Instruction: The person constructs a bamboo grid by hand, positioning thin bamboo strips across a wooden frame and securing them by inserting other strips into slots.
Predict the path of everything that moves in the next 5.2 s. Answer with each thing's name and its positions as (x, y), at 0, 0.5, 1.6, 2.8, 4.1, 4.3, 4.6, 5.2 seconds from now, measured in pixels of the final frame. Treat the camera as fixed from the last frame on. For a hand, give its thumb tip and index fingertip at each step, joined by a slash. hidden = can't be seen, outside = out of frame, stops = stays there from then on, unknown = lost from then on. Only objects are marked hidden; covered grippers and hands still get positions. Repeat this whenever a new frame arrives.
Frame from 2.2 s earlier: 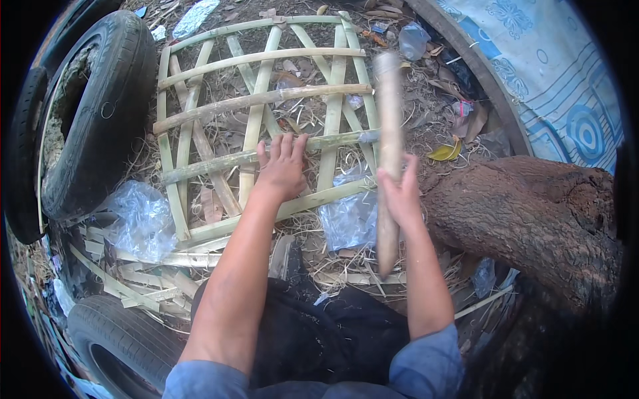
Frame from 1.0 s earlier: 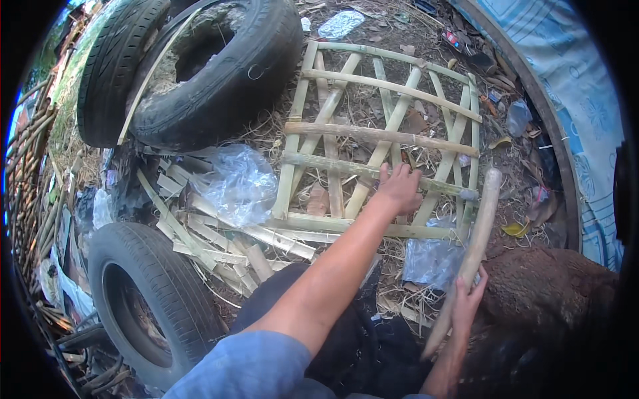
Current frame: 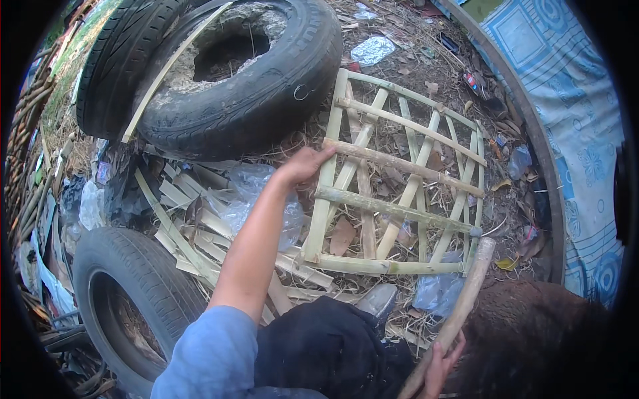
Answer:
bamboo lattice panel: (404, 175) (404, 175) (405, 173) (482, 244) (478, 343) (479, 301) (491, 302) (456, 341)
thick wooden stick: (455, 319) (448, 302) (447, 316) outside (516, 391) (519, 394) (530, 391) outside
left hand: (333, 145)/(329, 168) (331, 150)/(321, 146) (326, 131)/(332, 157) (506, 349)/(518, 315) outside (492, 384)/(516, 381) (497, 385)/(534, 380) outside
right hand: (436, 343)/(462, 326) (427, 339)/(454, 317) (425, 345)/(453, 328) outside outside/(509, 389) outside/(522, 380) outside/(527, 377) outside

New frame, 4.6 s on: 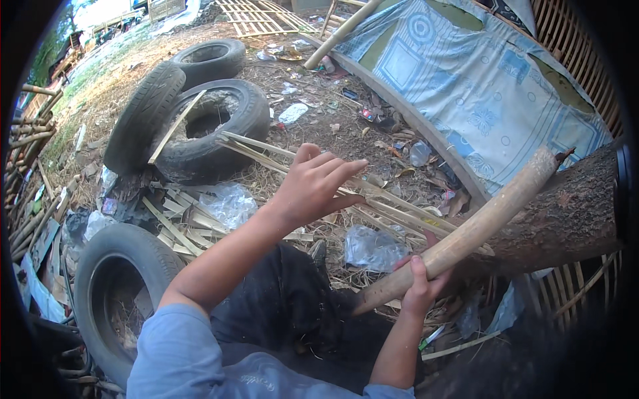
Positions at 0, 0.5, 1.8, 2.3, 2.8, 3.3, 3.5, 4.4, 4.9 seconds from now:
bamboo lattice panel: (357, 192) (350, 223) (311, 228) (278, 200) (284, 194) (282, 196) (282, 197) (325, 200) (331, 206)
thick wooden stick: (459, 242) (384, 375) (309, 361) stops
left hand: (358, 200)/(360, 169) (349, 249)/(340, 226) (331, 279)/(314, 258) (353, 240)/(342, 201) (356, 233)/(348, 194) (354, 233)/(345, 196) (353, 234)/(346, 195) (326, 233)/(349, 213) (322, 236)/(340, 219)
right hand: (417, 260)/(445, 236) outside/(394, 384) (353, 265)/(359, 255) (375, 218)/(377, 210) (383, 215)/(384, 206) (379, 217)/(379, 205) (376, 220)/(376, 208) (355, 250)/(364, 219) (349, 251)/(359, 226)

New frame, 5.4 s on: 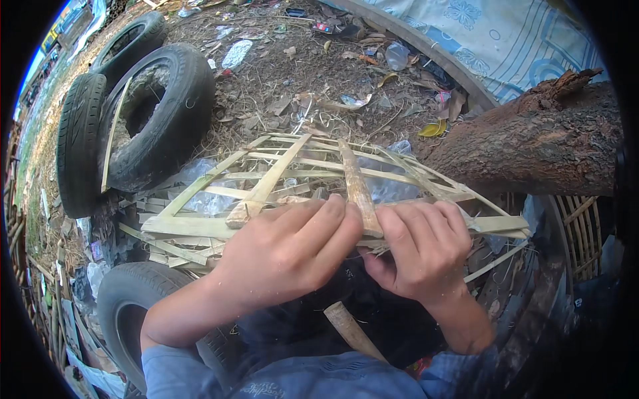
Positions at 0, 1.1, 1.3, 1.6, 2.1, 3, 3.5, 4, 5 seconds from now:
bamboo lattice panel: (339, 175) (328, 167) (326, 164) (325, 160) (328, 153) (328, 176) (332, 179) (343, 196) (360, 225)
left hand: (333, 243)/(347, 208) (329, 226)/(347, 196) (325, 224)/(342, 195) (334, 214)/(350, 182) (325, 205)/(343, 180) (317, 237)/(336, 203) (318, 240)/(338, 208) (310, 273)/(304, 263) (312, 309)/(315, 265)
right hand: (366, 244)/(384, 210) (381, 225)/(385, 201) (375, 218)/(379, 194) (371, 208)/(382, 178) (371, 200)/(378, 170) (359, 233)/(366, 212) (361, 231)/(363, 214) (345, 277)/(347, 267) (373, 305)/(374, 273)

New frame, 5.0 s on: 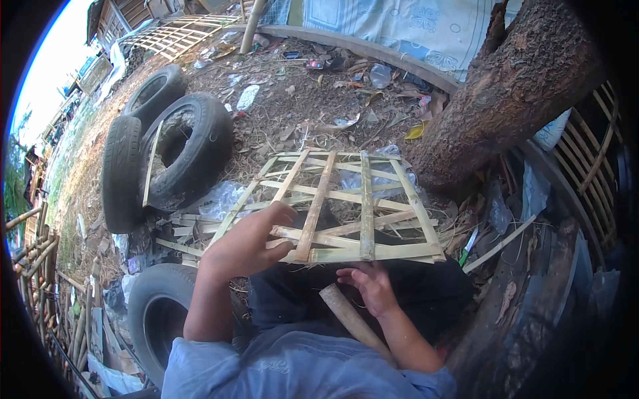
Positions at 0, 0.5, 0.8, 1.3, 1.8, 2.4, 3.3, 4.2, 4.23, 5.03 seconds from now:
bamboo lattice panel: (327, 198) (314, 204) (313, 199) (297, 154) (296, 143) (293, 146) (286, 148) (287, 148) (287, 149) (285, 115)
thick wooden stick: (356, 325) (356, 325) (356, 325) (356, 325) (356, 325) (356, 325) (413, 289) (356, 257) (359, 256) (420, 247)
left hand: (288, 259)/(291, 225) (265, 246)/(286, 260) (273, 241)/(282, 247) (243, 150)/(249, 157) (226, 217)/(227, 210) (277, 190)/(286, 201) (281, 184)/(288, 204) (282, 186)/(290, 205) (282, 186)/(290, 205) (326, 120)/(330, 147)
right hand: (354, 272)/(357, 248) (444, 249)/(424, 226) (437, 248)/(427, 228) (384, 258)/(357, 257) (391, 332)/(383, 331) (376, 347)/(394, 330) (398, 340)/(415, 316) (348, 300)/(364, 265) (348, 300)/(363, 266) (392, 295)/(415, 270)

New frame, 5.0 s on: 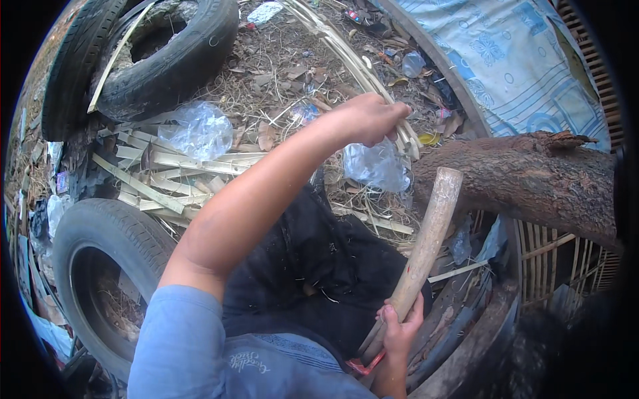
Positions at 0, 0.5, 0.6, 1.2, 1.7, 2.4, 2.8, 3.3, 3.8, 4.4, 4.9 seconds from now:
bamboo lattice panel: (354, 70) (345, 77) (336, 96) (325, 113) (330, 113) (328, 116) (328, 116) (325, 115) (323, 116) (320, 122) (327, 114)
thick wooden stick: (417, 267) (421, 259) (432, 254) (421, 262) (394, 259) (371, 268) (370, 273) (362, 264) (388, 253) (366, 264) (418, 257)
left hand: (406, 109)/(387, 137) (384, 121)/(371, 143) (349, 146)/(341, 168) (326, 166)/(314, 194) (325, 170)/(315, 197) (325, 172)/(321, 198) (327, 167)/(323, 195) (325, 172)/(314, 199) (327, 170)/(321, 195) (326, 174)/(316, 202) (326, 167)/(317, 195)
right hand: (385, 307)/(406, 286) (392, 303)/(411, 281) (400, 303)/(421, 278) (378, 318)/(403, 291) (383, 307)/(407, 277) (367, 312)/(387, 280) (386, 308)/(365, 289) (359, 309)/(383, 273) (380, 310)/(409, 274) (366, 316)/(389, 279) (383, 310)/(416, 282)

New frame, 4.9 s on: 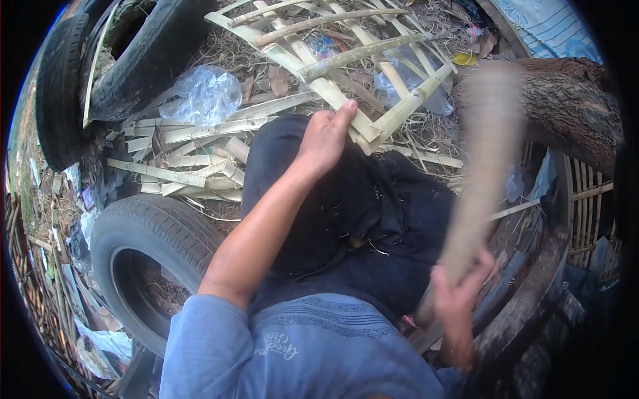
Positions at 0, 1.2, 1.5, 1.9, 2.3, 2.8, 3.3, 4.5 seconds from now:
bamboo lattice panel: (337, 42) (345, 45) (352, 35) (351, 46) (350, 63) (354, 75) (338, 77) (349, 60)
thick wooden stick: (474, 204) (409, 213) (440, 213) (420, 263) (403, 259) stops
left hand: (351, 103)/(346, 138) (345, 103)/(349, 133) (328, 100)/(336, 118) (307, 113)/(317, 129) (286, 142)/(285, 159) (262, 132)/(268, 142) (241, 128)/(251, 146) (295, 142)/(292, 163)
right hand: (436, 271)/(472, 235) (409, 271)/(431, 236) (422, 263)/(451, 233) (408, 298)/(435, 272) (458, 395)/(434, 382) (498, 384)/(500, 380) (492, 379)/(500, 369) (406, 185)/(406, 180)

